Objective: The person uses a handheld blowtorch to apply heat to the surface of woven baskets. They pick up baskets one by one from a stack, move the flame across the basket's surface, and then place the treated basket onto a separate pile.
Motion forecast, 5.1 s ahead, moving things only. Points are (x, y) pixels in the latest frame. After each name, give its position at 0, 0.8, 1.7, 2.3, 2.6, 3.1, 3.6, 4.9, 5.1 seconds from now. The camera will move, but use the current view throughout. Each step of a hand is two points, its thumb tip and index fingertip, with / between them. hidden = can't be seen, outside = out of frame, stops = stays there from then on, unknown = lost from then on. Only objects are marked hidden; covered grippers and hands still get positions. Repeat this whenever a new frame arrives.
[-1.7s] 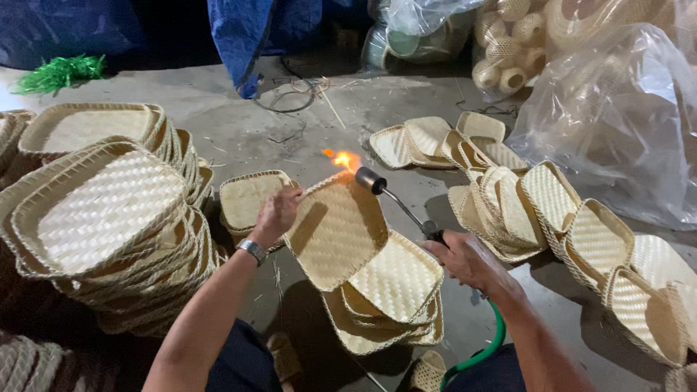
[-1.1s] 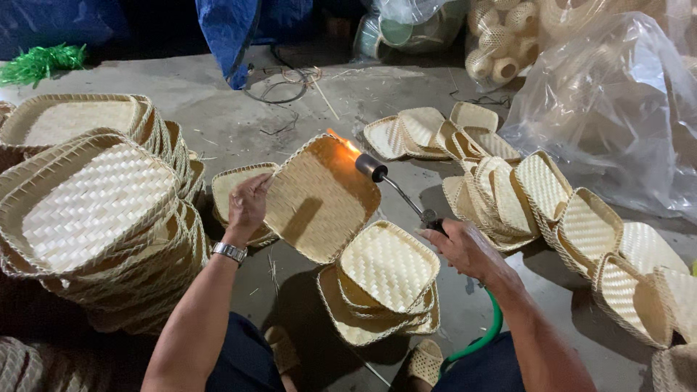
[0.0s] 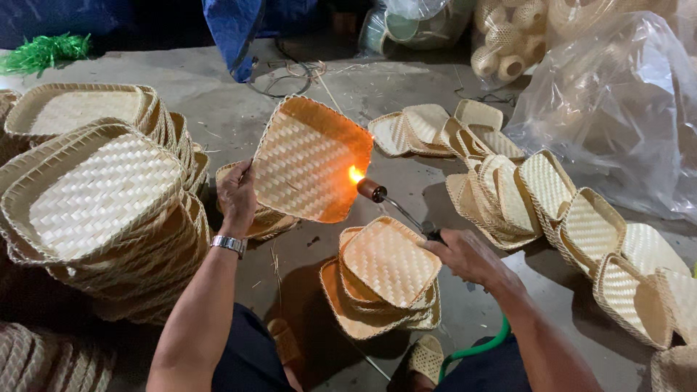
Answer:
blowtorch with green hose: (409, 217) (383, 227) (453, 155) (443, 159) (426, 169) (378, 206) (361, 240) (391, 195) (392, 194)
square woven bamboo tray: (310, 159) (314, 157) (351, 160) (383, 225) (371, 251) (334, 196) (278, 155) (294, 179) (299, 187)
left hand: (253, 167)/(251, 159) (254, 168)/(254, 159) (288, 182)/(289, 169) (317, 185)/(306, 173) (328, 200)/(333, 211) (282, 181)/(287, 182) (226, 168)/(231, 166) (240, 170)/(241, 171) (245, 175)/(245, 174)
right hand: (422, 243)/(446, 257) (398, 251)/(417, 260) (428, 199)/(443, 210) (436, 214)/(446, 215) (430, 221)/(439, 214) (399, 234)/(413, 249) (385, 263)/(401, 270) (404, 223)/(421, 243) (405, 221)/(420, 242)

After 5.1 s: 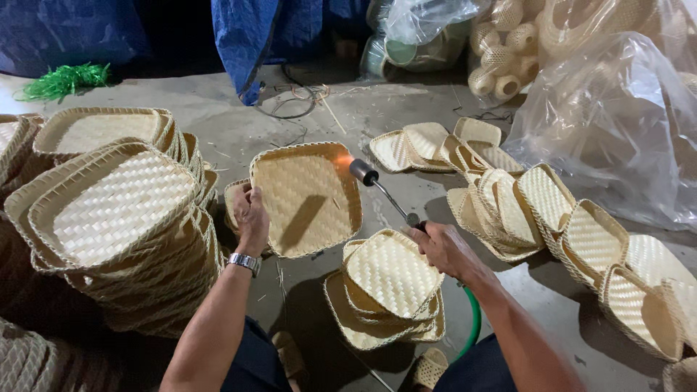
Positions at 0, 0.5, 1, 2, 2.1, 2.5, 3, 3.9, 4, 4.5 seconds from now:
blowtorch with green hose: (395, 204) (368, 207) (433, 193) (422, 210) (406, 214) (393, 207) (409, 198) (385, 200) (382, 203) (425, 193)
square woven bamboo tray: (306, 199) (325, 211) (326, 231) (315, 189) (313, 198) (324, 190) (329, 187) (334, 180) (331, 179) (328, 172)
left hand: (255, 188)/(254, 187) (279, 191)/(273, 183) (302, 213)/(302, 197) (290, 202)/(282, 195) (291, 199)/(280, 193) (282, 194)/(290, 194) (284, 195)/(289, 195) (287, 196)/(292, 192) (291, 196)/(295, 192) (272, 194)/(279, 188)
right hand: (409, 229)/(424, 249) (388, 236)/(403, 248) (458, 227)/(445, 231) (439, 239)/(442, 244) (430, 241)/(430, 246) (420, 240)/(429, 251) (423, 226)/(436, 249) (405, 232)/(416, 247) (405, 236)/(413, 249) (434, 219)/(447, 242)

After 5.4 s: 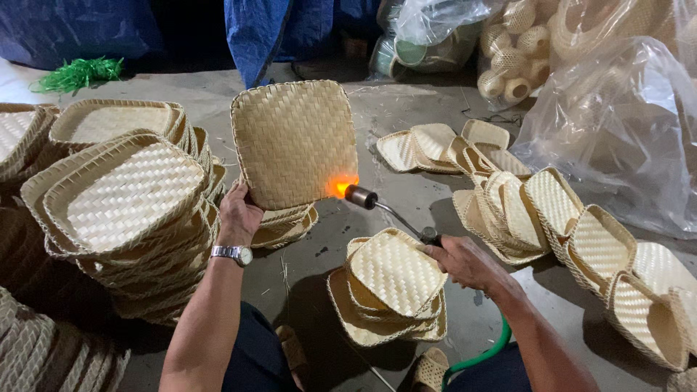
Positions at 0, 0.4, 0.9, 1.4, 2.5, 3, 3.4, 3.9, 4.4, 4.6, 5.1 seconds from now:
blowtorch with green hose: (404, 221) (405, 203) (391, 195) (377, 230) (382, 227) (408, 219) (380, 216) (433, 191) (470, 194) (473, 189) (473, 186)
square woven bamboo tray: (295, 144) (311, 153) (335, 177) (327, 166) (272, 172) (306, 181) (311, 212) (288, 229) (294, 161) (287, 175) (292, 177)
left hand: (242, 183)/(250, 173) (255, 181)/(257, 176) (282, 188)/(292, 185) (259, 176)/(284, 178) (248, 175)/(250, 171) (254, 180)/(261, 175) (287, 187)/(297, 185) (296, 203)/(293, 205) (298, 184)/(297, 191) (291, 211)/(286, 203) (325, 221)/(318, 208)
right hand: (428, 246)/(441, 263) (420, 230)/(433, 251) (412, 228)/(419, 239) (394, 253)/(405, 251) (404, 249)/(412, 263) (423, 235)/(442, 257) (408, 245)/(416, 261) (454, 224)/(450, 231) (487, 228)/(499, 249) (493, 228)/(502, 247) (496, 227)/(502, 242)

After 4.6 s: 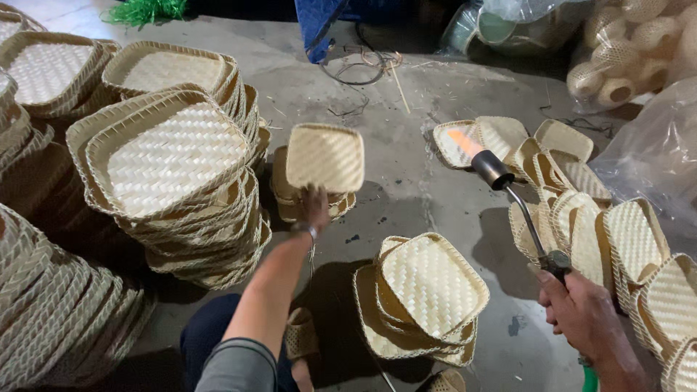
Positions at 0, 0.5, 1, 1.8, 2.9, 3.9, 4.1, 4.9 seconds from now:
blowtorch with green hose: (530, 223) (532, 218) (553, 242) (531, 235) (519, 234) (483, 229) (484, 229) (497, 235)
square woven bamboo tray: (326, 158) (330, 161) (330, 158) (306, 160) (301, 177) stops
square woven bamboo tray: (433, 285) (433, 285) (433, 285) (433, 285) (437, 286) (393, 214) (388, 209) (384, 185)
left hand: (323, 196)/(320, 186) (356, 214)/(350, 199) (337, 192)/(341, 179) (315, 198)/(284, 188) (394, 256)/(392, 257) (346, 191)/(354, 178) (337, 187)/(351, 175) (326, 176)/(328, 164)
right hand: (543, 275)/(549, 299) (547, 274)/(550, 292) (558, 286)/(564, 285) (547, 280)/(548, 278) (531, 281)/(546, 308) (489, 268)/(502, 289) (492, 266)/(506, 291) (507, 274)/(517, 291)

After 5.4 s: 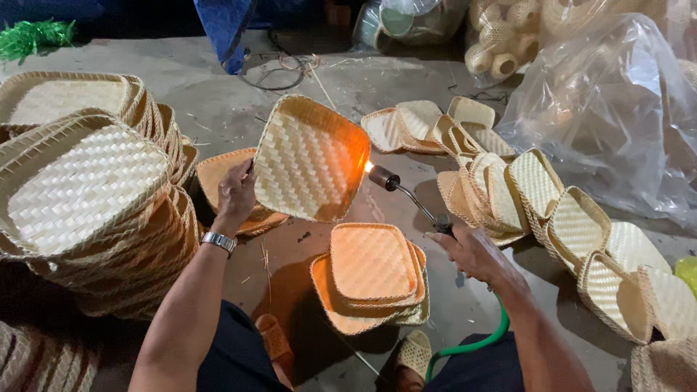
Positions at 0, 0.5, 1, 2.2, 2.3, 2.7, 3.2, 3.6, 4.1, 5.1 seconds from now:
blowtorch with green hose: (420, 206) (399, 227) (385, 220) (466, 148) (470, 150) (445, 150) (378, 196) (380, 183) (381, 184) (385, 209)
square woven bamboo tray: (310, 158) (303, 147) (310, 152) (379, 164) (382, 177) (377, 245) (317, 183) (311, 177) (312, 177) (273, 158)
left hand: (255, 172)/(251, 160) (249, 169)/(243, 157) (258, 174)/(253, 161) (332, 212)/(326, 205) (321, 198)/(307, 195) (323, 190)/(325, 191) (268, 171)/(268, 164) (259, 172)/(259, 166) (264, 171)/(264, 164) (221, 161)/(217, 155)
right hand: (434, 235)/(448, 248) (418, 249)/(431, 259) (403, 244)/(419, 256) (440, 191)/(448, 201) (446, 194)/(451, 205) (441, 207)/(446, 210) (402, 225)/(409, 235) (392, 219)/(403, 230) (392, 221)/(396, 233) (401, 237)/(426, 248)

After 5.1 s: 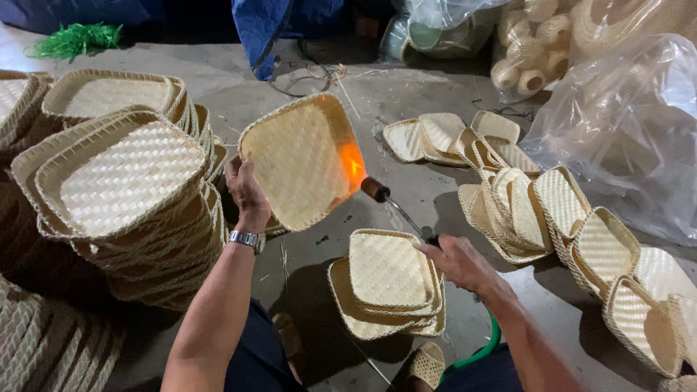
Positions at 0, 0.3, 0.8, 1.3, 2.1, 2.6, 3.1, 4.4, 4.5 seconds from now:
blowtorch with green hose: (406, 217) (408, 219) (411, 202) (424, 201) (428, 223) (453, 207) (455, 209) (433, 204) (435, 204)
square woven bamboo tray: (302, 161) (303, 168) (309, 186) (312, 199) (307, 194) (296, 201) (320, 204) (328, 193) (325, 193)
left hand: (251, 163)/(247, 156) (251, 162)/(248, 160) (259, 166)/(260, 164) (272, 171)/(267, 167) (282, 167)/(285, 153) (268, 168)/(292, 148) (300, 176)/(310, 157) (300, 181)/(299, 186) (294, 181)/(293, 182)
right hand: (421, 244)/(446, 258) (420, 243)/(440, 256) (425, 232)/(440, 251) (435, 226)/(448, 250) (450, 246)/(468, 271) (470, 235)/(480, 262) (469, 237)/(479, 260) (447, 236)/(461, 261) (451, 236)/(465, 260)

